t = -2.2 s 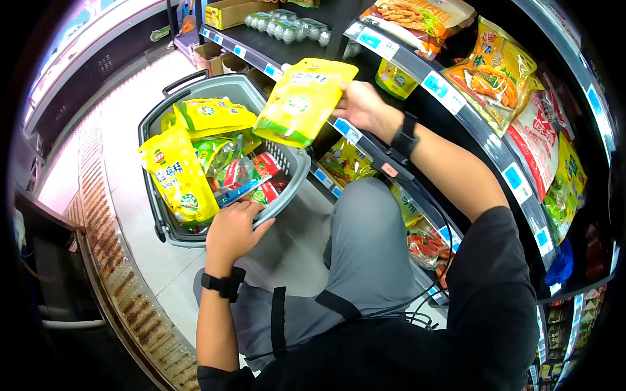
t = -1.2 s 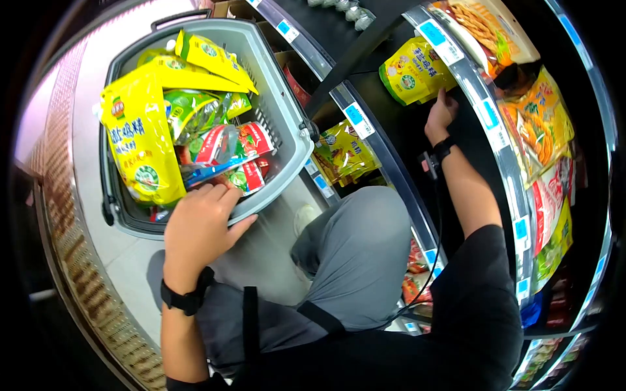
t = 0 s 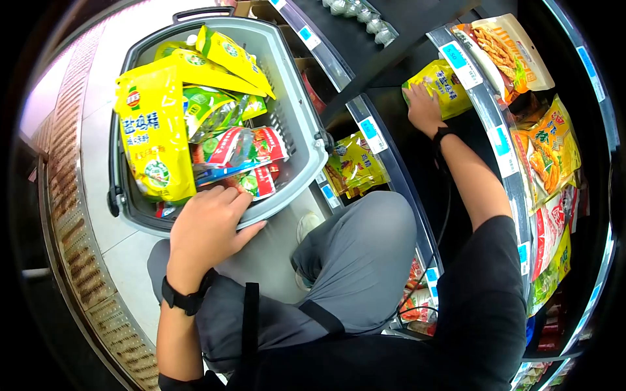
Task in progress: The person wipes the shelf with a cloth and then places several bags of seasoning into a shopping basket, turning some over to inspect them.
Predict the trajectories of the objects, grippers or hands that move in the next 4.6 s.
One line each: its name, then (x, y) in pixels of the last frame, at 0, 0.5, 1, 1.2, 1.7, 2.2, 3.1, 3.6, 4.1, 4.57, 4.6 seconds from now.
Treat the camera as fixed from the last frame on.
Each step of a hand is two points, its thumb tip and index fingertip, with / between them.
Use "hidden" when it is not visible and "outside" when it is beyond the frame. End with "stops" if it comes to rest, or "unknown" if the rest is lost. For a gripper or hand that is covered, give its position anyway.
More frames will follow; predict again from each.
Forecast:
pair of yellow spouted seasoning pouches: (221, 66) (218, 63) (212, 52) (238, 55) (254, 89) (262, 238) (254, 232) (236, 219) (185, 218) (200, 199) (201, 202)
left hand: (256, 221)/(246, 199) (259, 223)/(241, 207) (258, 224)/(239, 209) (260, 224)/(241, 208) (213, 190)/(235, 169) (165, 227)/(214, 192) (237, 284)/(241, 227) (243, 271)/(237, 207) (224, 261)/(199, 215) (200, 252)/(194, 221) (202, 253)/(196, 222)
right hand: (411, 98)/(404, 85) (260, 91)/(264, 67) (250, 66)/(250, 66) (272, 50)/(272, 48) (378, 70)/(376, 46) (313, 219)/(317, 232) (283, 148)/(283, 127) (261, 140)/(284, 58) (263, 200)/(260, 168) (272, 226)/(264, 153) (269, 225)/(263, 140)

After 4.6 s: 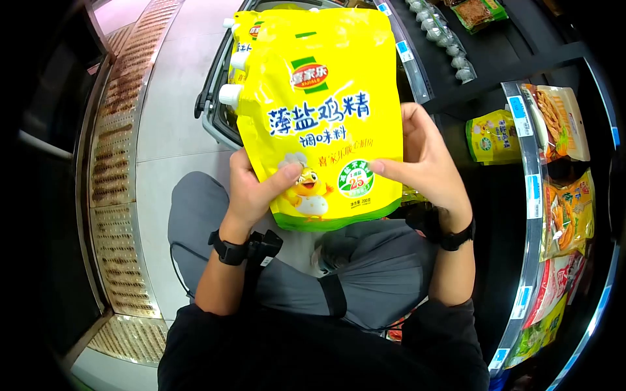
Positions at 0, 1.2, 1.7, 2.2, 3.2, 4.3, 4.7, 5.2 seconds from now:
pair of yellow spouted seasoning pouches: (321, 121) (510, 197) (490, 131) (485, 126) (493, 130) (491, 128) (483, 126) (481, 127)
left hand: (292, 165)/(293, 142) (337, 150)/(330, 144) (336, 152)/(325, 147) (336, 151)/(326, 145) (336, 151)/(325, 146) (335, 152)/(322, 147) (336, 151)/(324, 146) (339, 151)/(329, 149)
right hand: (367, 158)/(375, 104) (505, 196)/(494, 189) (490, 133)/(493, 131) (483, 130)/(487, 133) (456, 125)/(455, 115) (464, 150)/(470, 157) (484, 156)/(488, 157) (485, 144)/(489, 150)

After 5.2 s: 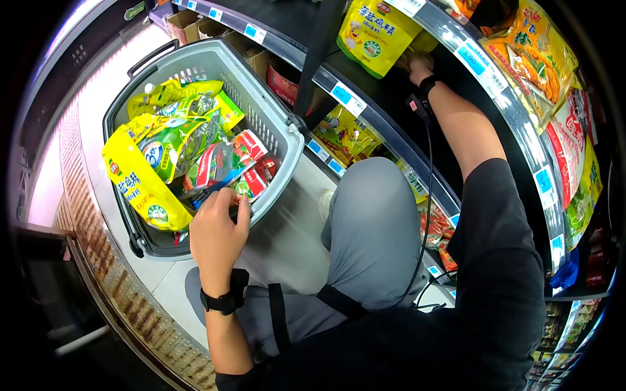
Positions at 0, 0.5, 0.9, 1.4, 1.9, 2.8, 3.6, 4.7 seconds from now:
yellow spouted seasoning pouch: (144, 181) (144, 181) (144, 181) (144, 181) (121, 185) (288, 186) (388, 89) (366, 33)
left hand: (243, 197)/(235, 202) (240, 200)/(228, 205) (239, 199)/(229, 204) (174, 207)/(130, 208) (141, 209)/(135, 206) (326, 282)/(305, 254) (230, 205)/(224, 195) (235, 204)/(227, 201)
right hand: (400, 45)/(409, 46) (408, 39)/(401, 40) (395, 47)/(393, 48) (420, 69)/(419, 70) (393, 170)/(397, 164) (334, 217)/(302, 191) (405, 82)/(391, 88) (361, 46)/(370, 48)

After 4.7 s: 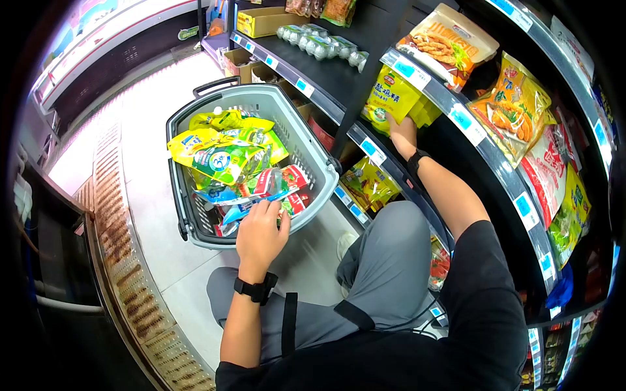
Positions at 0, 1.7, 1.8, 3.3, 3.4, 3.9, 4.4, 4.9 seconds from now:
right hand: (386, 110)/(392, 112) (404, 122)/(409, 131) (405, 128)/(411, 140) (373, 130)/(369, 123) (365, 128)/(365, 125) (323, 111)/(312, 116) (312, 118)/(307, 126) (316, 104)/(308, 111)

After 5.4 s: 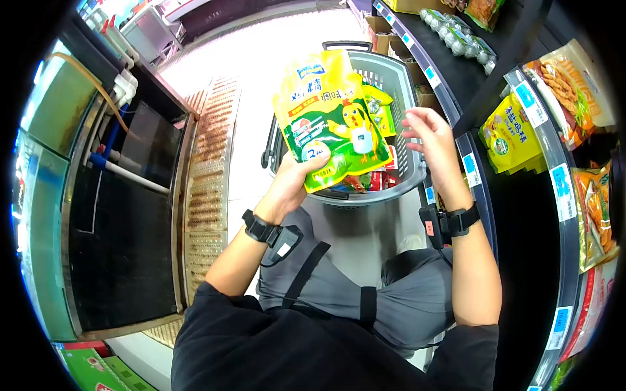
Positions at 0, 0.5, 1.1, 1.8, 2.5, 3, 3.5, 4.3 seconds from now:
yellow and green pouch with cartoon chicken: (329, 119) (340, 137) (432, 121) (435, 128) (418, 127) (417, 130) (428, 125) (389, 124)
yellow and green pouches with food picture: hidden hidden hidden hidden hidden (344, 163) (313, 158) (252, 172)
gray plastic shopping basket: (347, 129) (347, 129) (342, 133) (350, 140) (362, 171) stops
left hand: (328, 150)/(328, 138) (330, 184)/(330, 165) (324, 171)/(322, 169) (330, 197)/(325, 202) (336, 195)/(331, 176) (333, 168)/(328, 161) (291, 155)/(291, 159) (224, 203)/(228, 192)
right hand: (409, 112)/(404, 111) (365, 140)/(361, 130) (458, 115)/(439, 109) (464, 118)/(449, 110) (444, 117)/(432, 109) (436, 119)/(423, 112) (455, 114)/(442, 108) (414, 105)/(404, 103)

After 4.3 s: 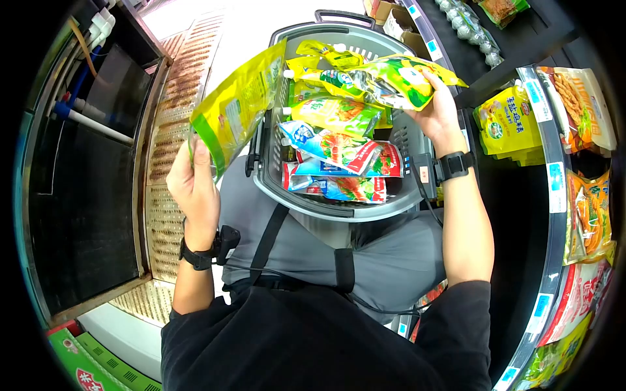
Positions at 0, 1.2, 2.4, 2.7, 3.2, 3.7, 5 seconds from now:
yellow spouted seasoning pouch: (507, 121) (507, 121) (507, 121) (507, 121) (495, 112) (506, 125) (504, 121)
yellow and green pouch with cartoon chicken: (393, 81) (372, 66) stops
yellow and green pouches with food picture: (238, 106) (344, 111) (346, 118) (327, 138) (323, 143) (323, 144) (317, 145)
left hand: (198, 141)/(204, 129) (320, 159)/(342, 140) (319, 144)/(311, 124) (310, 150)/(305, 139) (311, 150)/(308, 141) (309, 151)/(305, 141) (308, 156)/(290, 143)
right hand: (425, 68)/(412, 64) (366, 112)/(352, 95) (386, 102)/(373, 86) (519, 132)/(519, 133) (497, 117)/(501, 121) (513, 129)/(521, 133) (499, 123)/(505, 120)

